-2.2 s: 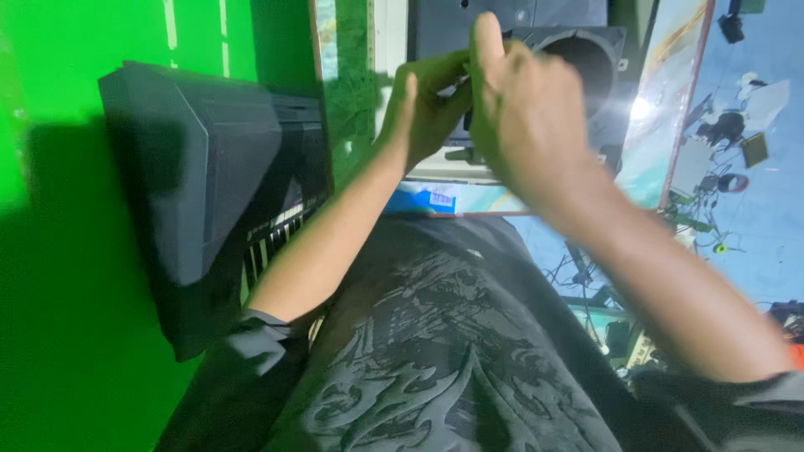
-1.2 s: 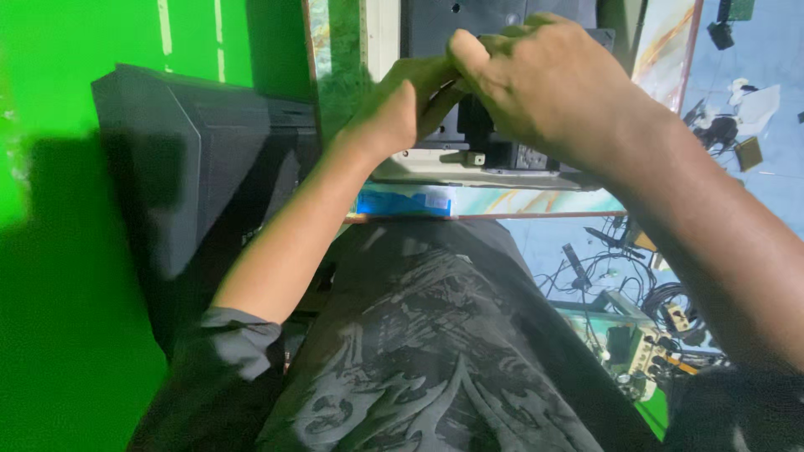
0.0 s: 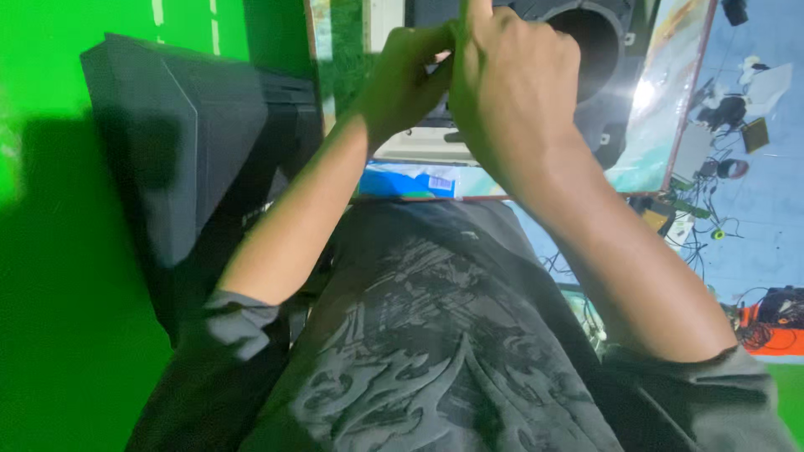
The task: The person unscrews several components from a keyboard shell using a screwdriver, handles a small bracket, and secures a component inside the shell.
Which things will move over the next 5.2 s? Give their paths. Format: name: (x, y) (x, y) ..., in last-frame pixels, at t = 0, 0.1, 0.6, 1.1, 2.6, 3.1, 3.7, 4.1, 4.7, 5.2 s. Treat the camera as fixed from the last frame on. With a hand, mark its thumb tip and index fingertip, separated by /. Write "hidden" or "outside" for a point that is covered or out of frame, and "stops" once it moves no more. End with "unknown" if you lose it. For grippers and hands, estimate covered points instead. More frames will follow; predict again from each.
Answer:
orange-handled screwdriver: hidden (452, 48) (392, 15) (409, 36) outside outside outside outside outside outside
left hand: (458, 65)/(468, 46) (450, 58)/(458, 31) (429, 0)/(422, 34) (437, 37)/(435, 56) outside outside outside outside outside outside
right hand: (460, 49)/(475, 3) (447, 59)/outside (509, 37)/(514, 44) (532, 74)/(550, 32) outside outside outside outside outside outside

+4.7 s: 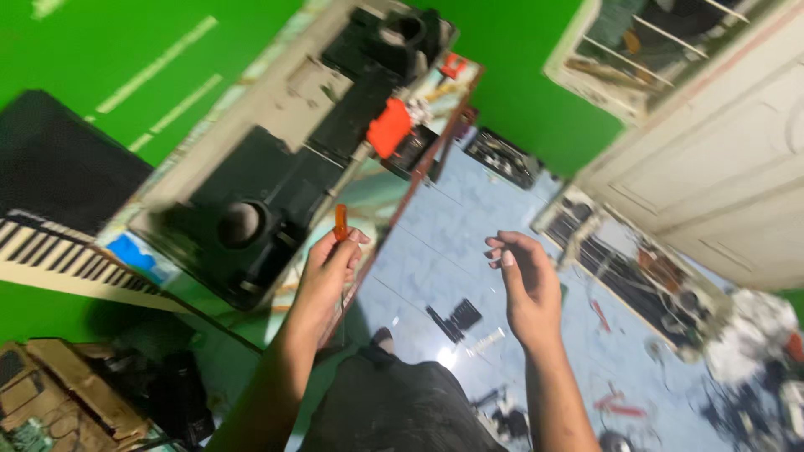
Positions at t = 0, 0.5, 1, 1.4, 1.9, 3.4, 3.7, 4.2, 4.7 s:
orange-handled screwdriver: (340, 239) (281, 203) (296, 199) (309, 171) (367, 144) (391, 153) (397, 146) (403, 129) (403, 114)
left hand: (355, 237)/(366, 245) (297, 194)/(309, 201) (309, 189)/(319, 199) (319, 158)/(329, 172) (380, 133)/(374, 147) (396, 146)/(391, 155) (397, 130)/(397, 146) (395, 117)/(398, 125) (395, 109)/(395, 112)
right hand: (505, 255)/(502, 237) (429, 168)/(422, 157) (403, 115)/(394, 115) (402, 90)/(398, 97) (404, 108)/(402, 103) (408, 151)/(407, 148) (411, 140)/(407, 136) (403, 105)/(399, 106) (402, 93)/(396, 95)

